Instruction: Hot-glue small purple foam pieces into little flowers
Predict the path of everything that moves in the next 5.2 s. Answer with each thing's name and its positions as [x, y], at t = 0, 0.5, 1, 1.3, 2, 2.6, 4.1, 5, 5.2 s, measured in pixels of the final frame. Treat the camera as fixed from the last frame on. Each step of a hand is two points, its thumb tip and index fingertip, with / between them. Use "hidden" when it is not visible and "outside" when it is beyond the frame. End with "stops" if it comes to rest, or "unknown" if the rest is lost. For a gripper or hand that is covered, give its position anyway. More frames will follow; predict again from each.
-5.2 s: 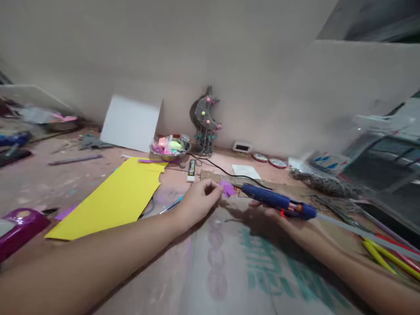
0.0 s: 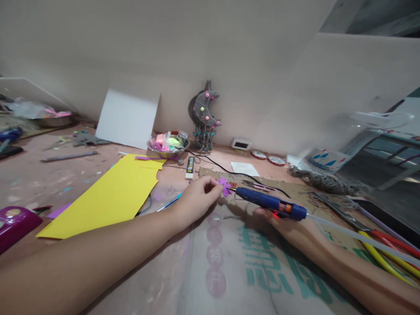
blue hot glue gun: hidden [271, 206] [311, 158] [268, 155] [265, 160] stops
short grey yarn strand: hidden hidden [276, 205] [276, 205] [276, 205] [279, 206] hidden hidden [231, 206]

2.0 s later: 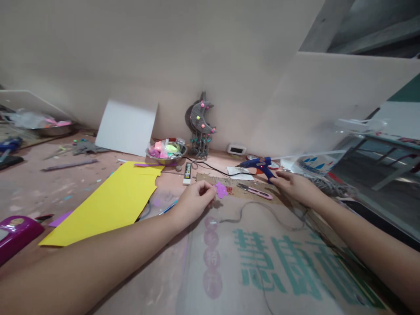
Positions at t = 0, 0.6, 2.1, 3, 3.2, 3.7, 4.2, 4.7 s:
purple foam flower: [221, 190] [221, 190] [225, 196] [224, 197] [224, 195] [223, 194] [227, 202] [225, 198]
short grey yarn strand: [269, 209] [271, 209] hidden hidden [226, 210] stops
left hand: [217, 190]/[213, 197] [218, 190]/[214, 198] [221, 193]/[217, 202] [222, 196]/[220, 204] [222, 194]/[219, 204] [221, 193]/[219, 202] [225, 201]/[222, 209] [225, 195]/[219, 205]
right hand: [270, 178]/[271, 175] [234, 217]/[235, 222] [232, 199]/[229, 200] [232, 201]/[230, 198] [233, 208]/[228, 210] [232, 207]/[228, 207] [238, 203]/[235, 201] [233, 206]/[233, 208]

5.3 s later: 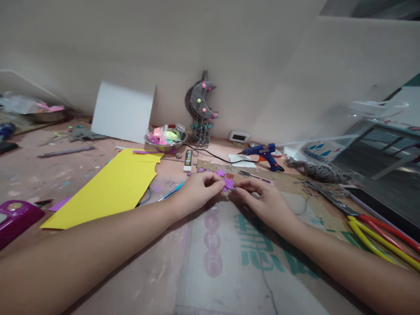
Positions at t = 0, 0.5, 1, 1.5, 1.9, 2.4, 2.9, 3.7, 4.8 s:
purple foam flower: [228, 184] [230, 189] [229, 186] [230, 185] [232, 187] [229, 198] [229, 198] [231, 192] [233, 186]
left hand: [228, 183]/[222, 191] [228, 189]/[224, 196] [228, 185]/[222, 194] [230, 185]/[226, 194] [224, 177]/[226, 173] [230, 192]/[236, 180] [231, 186]/[233, 186] [228, 186]/[226, 184] [233, 188]/[228, 194]
right hand: [237, 189]/[233, 189] [241, 187]/[232, 185] [239, 183]/[237, 191] [236, 185]/[234, 191] [238, 185]/[238, 192] [235, 193]/[237, 202] [235, 192]/[238, 202] [237, 190]/[241, 199] [241, 185]/[242, 194]

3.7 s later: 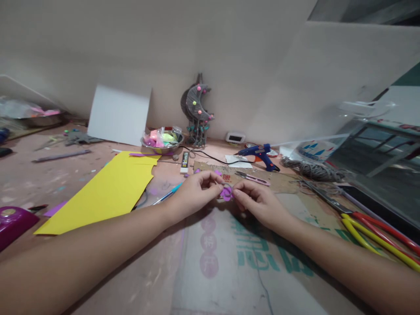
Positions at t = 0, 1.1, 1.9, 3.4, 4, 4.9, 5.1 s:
purple foam flower: [226, 192] [229, 187] [227, 187] [233, 183] [231, 187] [228, 195] [228, 195]
short grey yarn strand: [228, 186] hidden hidden hidden [213, 198] stops
left hand: [224, 187]/[222, 185] [228, 189]/[224, 195] [227, 190]/[226, 196] [219, 197]/[230, 186] [208, 175]/[213, 173] [217, 182]/[221, 175] [213, 185]/[220, 179]
right hand: [232, 191]/[236, 200] [236, 186]/[237, 194] [233, 187]/[229, 190] [236, 181]/[232, 184] [236, 185]/[236, 191] [233, 192]/[232, 199] [233, 192]/[233, 199]

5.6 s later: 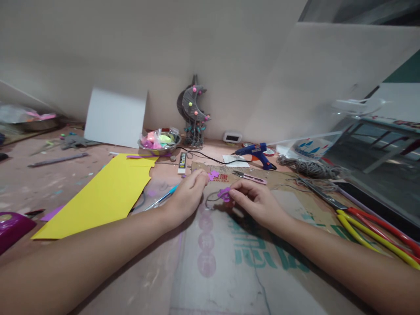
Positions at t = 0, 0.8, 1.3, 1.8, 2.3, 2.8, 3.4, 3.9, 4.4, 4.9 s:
short grey yarn strand: [209, 199] [217, 200] [223, 202] [220, 198] hidden hidden hidden hidden hidden hidden
left hand: [206, 173]/[205, 186] [224, 191]/[226, 201] [224, 188]/[223, 191] [221, 185]/[217, 188] [222, 189]/[219, 194] [223, 192]/[221, 197] [223, 187]/[225, 194] [225, 188]/[221, 195] [219, 184]/[219, 190] [222, 193]/[221, 197]
right hand: [228, 191]/[230, 198] [230, 188]/[232, 194] [229, 190]/[224, 180] [227, 189]/[222, 179] [226, 192]/[224, 191] [227, 190]/[228, 196] [229, 189]/[228, 193] [227, 190]/[225, 194] [231, 184]/[233, 191] [228, 189]/[228, 194]

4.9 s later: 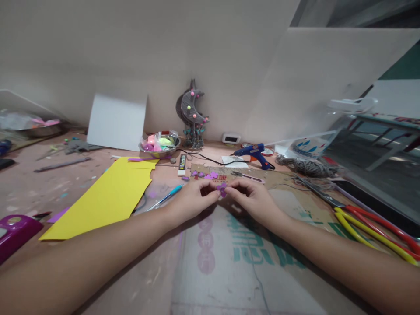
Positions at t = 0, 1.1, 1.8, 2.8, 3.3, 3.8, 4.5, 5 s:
left hand: [220, 193]/[220, 197] [219, 194]/[218, 198] [224, 191]/[222, 193] [188, 169]/[187, 175] [217, 184]/[219, 181] [219, 188]/[217, 193] [217, 183]/[214, 190] [218, 183]/[214, 190]
right hand: [226, 189]/[226, 194] [225, 190]/[224, 194] [227, 185]/[228, 191] [230, 181]/[232, 187] [223, 189]/[225, 195] [226, 191]/[225, 191] [234, 187]/[234, 180] [259, 173]/[260, 174]

